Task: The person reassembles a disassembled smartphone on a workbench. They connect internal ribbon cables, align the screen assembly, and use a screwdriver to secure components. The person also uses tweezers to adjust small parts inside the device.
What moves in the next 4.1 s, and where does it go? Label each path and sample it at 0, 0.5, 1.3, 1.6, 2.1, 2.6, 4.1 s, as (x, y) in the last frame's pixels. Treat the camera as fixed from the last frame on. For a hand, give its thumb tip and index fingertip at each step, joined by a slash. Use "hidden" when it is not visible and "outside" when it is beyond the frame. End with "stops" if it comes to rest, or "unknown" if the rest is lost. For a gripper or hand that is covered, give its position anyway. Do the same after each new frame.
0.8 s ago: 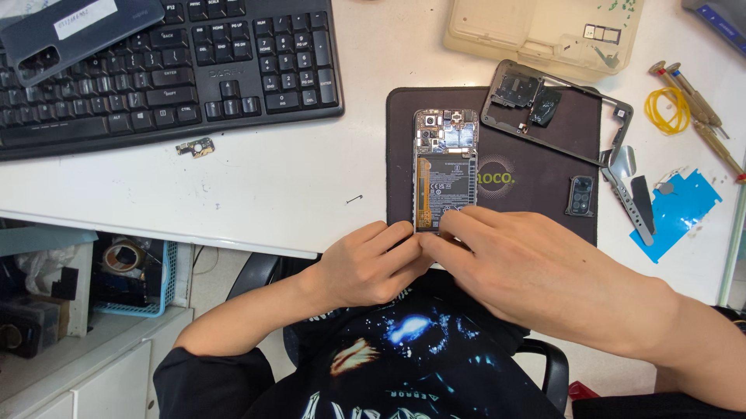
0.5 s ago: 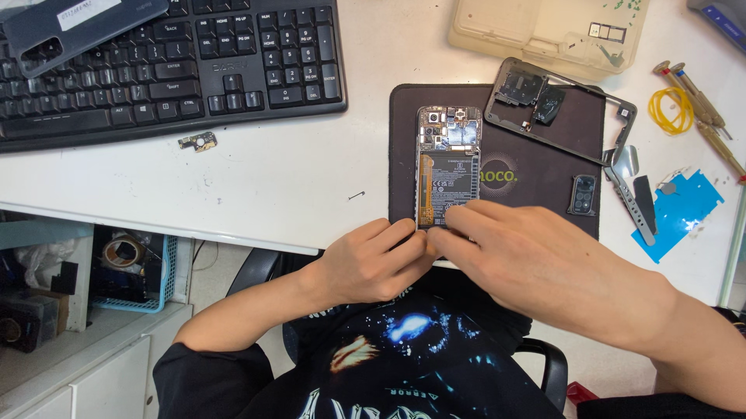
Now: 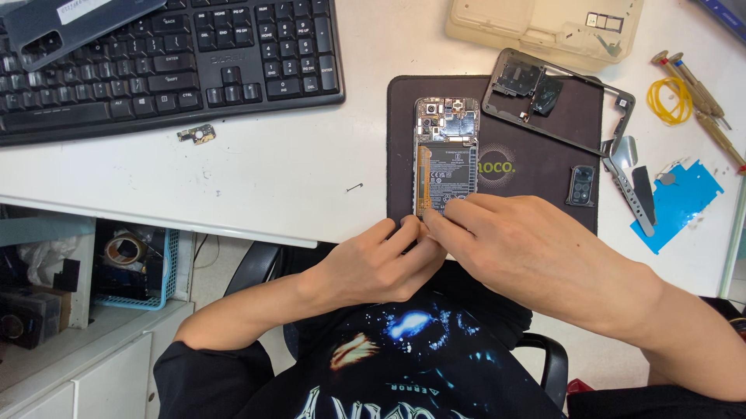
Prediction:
opened smartphone: (446, 166) (449, 169) (448, 171) (446, 175) (502, 169) (488, 172) (463, 195)
gold precision screwdriver: hidden (684, 161) (648, 149) stops
left hand: (423, 250)/(426, 240) (413, 239)/(415, 203) (403, 226)/(411, 205) (386, 210)/(393, 194) (408, 226)/(411, 211) (460, 196)/(470, 181) (438, 226)/(415, 123)
right hand: (468, 247)/(427, 212) (625, 173)/(655, 146) (424, 231)/(484, 172) (432, 221)/(475, 165) (556, 188)/(531, 171) (546, 201)/(518, 180) (494, 230)/(489, 199)

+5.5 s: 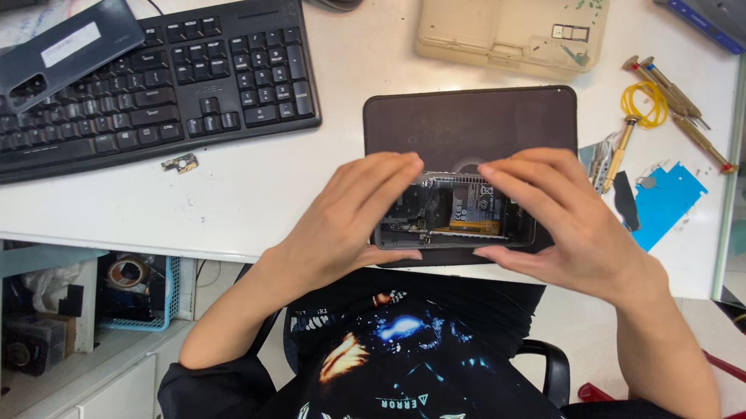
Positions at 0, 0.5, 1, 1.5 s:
left hand: (416, 262)/(417, 165) (410, 247)/(417, 177) stops
right hand: (483, 249)/(487, 170) (476, 247)/(477, 180) (437, 249)/(423, 226) (447, 244)/(429, 225)

